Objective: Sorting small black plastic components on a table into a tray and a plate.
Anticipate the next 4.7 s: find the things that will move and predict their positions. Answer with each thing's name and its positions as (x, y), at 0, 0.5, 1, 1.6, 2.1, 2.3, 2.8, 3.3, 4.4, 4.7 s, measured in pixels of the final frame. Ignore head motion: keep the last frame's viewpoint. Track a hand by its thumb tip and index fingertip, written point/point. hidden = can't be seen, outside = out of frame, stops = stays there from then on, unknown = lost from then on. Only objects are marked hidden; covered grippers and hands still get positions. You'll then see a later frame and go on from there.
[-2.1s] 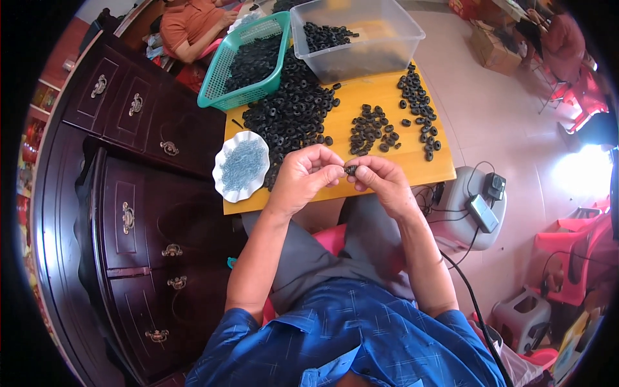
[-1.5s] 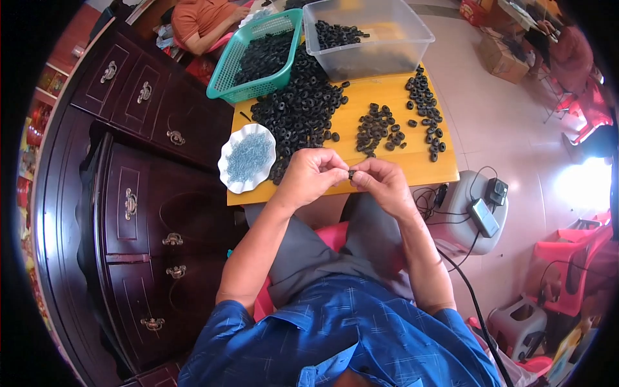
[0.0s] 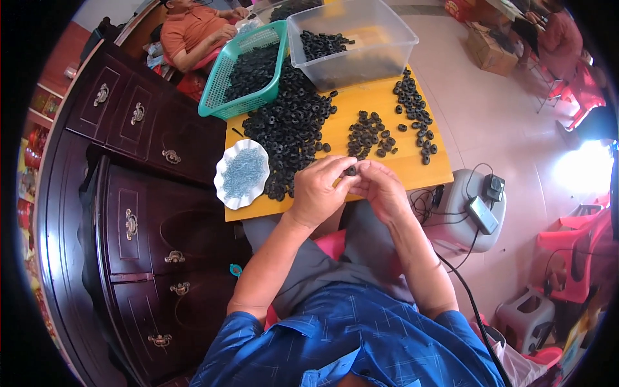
small black plastic ring: (351, 170) (338, 198) hidden hidden hidden hidden hidden hidden hidden hidden
small black plastic ring: hidden (364, 166) (364, 166) (365, 164) (365, 162) (369, 165) (382, 154) (393, 151) (386, 158) (382, 153)
left hand: (354, 177)/(352, 160) (336, 205)/(344, 195) (271, 116)/(264, 102) (353, 164)/(351, 157) (360, 169)/(359, 164) (366, 170)/(370, 158) (486, 358)/(519, 343) (362, 107)/(367, 100) (352, 105)/(350, 104) (350, 143)/(354, 144)
right hand: (365, 165)/(356, 169) (345, 190)/(351, 203) (355, 180)/(362, 192) (367, 169)/(373, 178) (370, 162)/(368, 167) (373, 164)/(366, 165) (388, 155)/(380, 146) (397, 152)/(391, 147) (390, 156)/(384, 152) (390, 153)/(384, 148)

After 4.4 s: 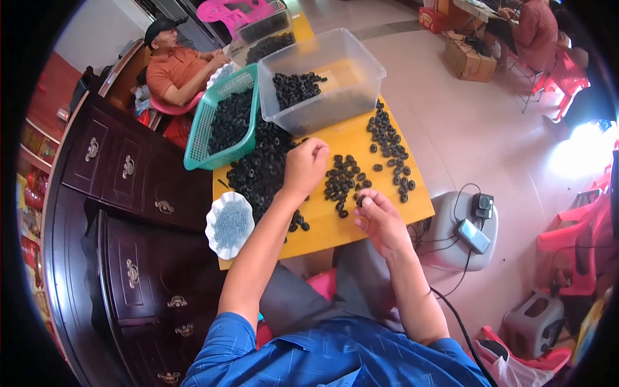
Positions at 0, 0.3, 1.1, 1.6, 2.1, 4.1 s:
small black plastic ring: (362, 201) (357, 196) (339, 209) (351, 205) (343, 208) (354, 197)
left hand: (325, 149)/(324, 148) (323, 193)/(327, 193) (326, 205)/(329, 205) (318, 210)/(321, 208) (332, 209)/(333, 205) (327, 198)/(322, 195)
right hand: (365, 199)/(360, 195) (365, 196)/(359, 191) (345, 212)/(339, 206) (358, 201)/(353, 197) (353, 205)/(346, 201) (361, 196)/(355, 192)

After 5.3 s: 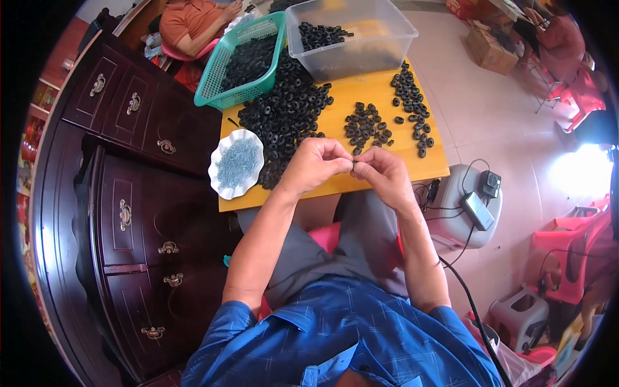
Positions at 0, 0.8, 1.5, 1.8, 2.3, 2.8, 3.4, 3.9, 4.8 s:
small black plastic ring: (353, 164) (359, 151) (360, 158) (342, 174) hidden hidden hidden hidden hidden
small black plastic ring: (357, 151) (357, 151) (357, 151) (357, 151) (357, 151) (357, 151) (363, 153) (372, 149) (393, 142)
left hand: (350, 164)/(349, 162) (356, 157)/(360, 141) (359, 166)/(360, 149) (341, 179)/(337, 173) (255, 98)/(250, 79) (348, 148)/(353, 138) (359, 158)/(359, 149) (358, 145)/(353, 147) (350, 91)/(349, 86)
right hand: (357, 165)/(356, 163) (369, 152)/(363, 150) (365, 154)/(358, 160) (350, 167)/(344, 176) (350, 171)/(345, 172) (347, 176)/(348, 182) (359, 168)/(363, 171) (367, 157)/(369, 151) (376, 153)/(379, 153)

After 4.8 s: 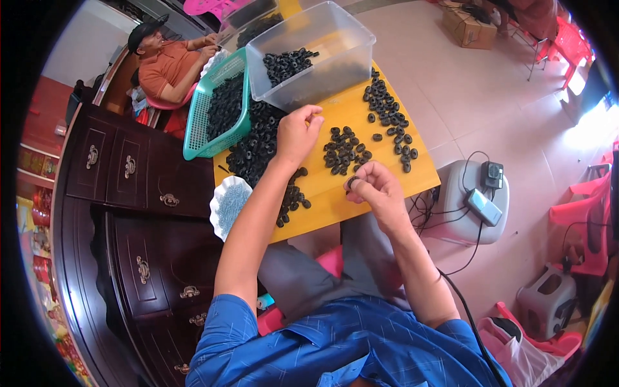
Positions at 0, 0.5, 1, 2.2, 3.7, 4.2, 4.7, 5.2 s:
small black plastic ring: (352, 183) (348, 184) (350, 178) (329, 212) (359, 181) (361, 176) (335, 190) (335, 190)
left hand: (322, 118)/(320, 112) (330, 108)/(327, 103) (310, 118)/(309, 118) (326, 208)/(324, 207) (326, 161)/(324, 153) (327, 159)/(324, 157) (323, 179)/(333, 180) (330, 185)/(334, 184)
right hand: (355, 182)/(358, 180) (348, 189)/(341, 181) (355, 179)/(351, 172) (337, 203)/(336, 198) (371, 169)/(364, 167) (373, 166)/(364, 164) (348, 184)/(343, 179) (345, 185)/(345, 181)

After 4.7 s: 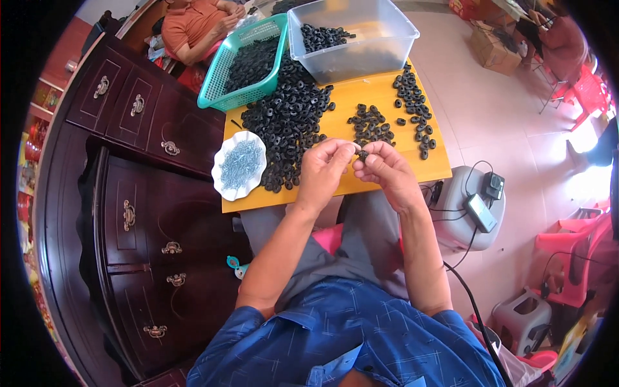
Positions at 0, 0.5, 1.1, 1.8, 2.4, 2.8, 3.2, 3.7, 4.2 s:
small black plastic ring: (363, 155) (362, 155) (355, 162) (355, 163) (355, 165) (355, 165) (351, 168) (354, 158) (351, 161)
left hand: (348, 146)/(356, 149) (352, 154)/(355, 154) (344, 160)/(341, 166) (345, 159)/(345, 167) (344, 161)/(343, 172) (346, 165)/(344, 172) (345, 167)/(341, 173) (351, 169)/(347, 140) (351, 166)/(352, 152)
right hand: (371, 156)/(365, 151) (367, 157)/(366, 153) (361, 162)/(358, 158) (361, 161)/(358, 159) (362, 162)/(358, 161) (360, 164)/(358, 162) (353, 169)/(354, 168) (361, 158)/(356, 157) (363, 157)/(357, 160)

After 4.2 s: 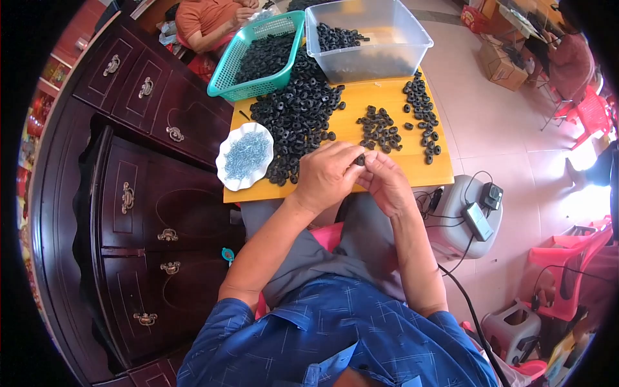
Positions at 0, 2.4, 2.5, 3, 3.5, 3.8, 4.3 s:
small black plastic ring: hidden (371, 166) (373, 163) (382, 150) (375, 156) (374, 158) (379, 153)
left hand: (360, 164)/(362, 150) (371, 175)/(371, 161) (368, 174)/(370, 164) (380, 160)/(383, 146) (369, 93)/(371, 85) (377, 87)/(377, 81) (364, 100)/(363, 104)
right hand: (372, 157)/(365, 160) (347, 208)/(348, 212) (357, 178)/(356, 185) (387, 149)/(379, 153) (380, 153)/(374, 151) (379, 157)/(376, 154) (383, 152)/(380, 150)

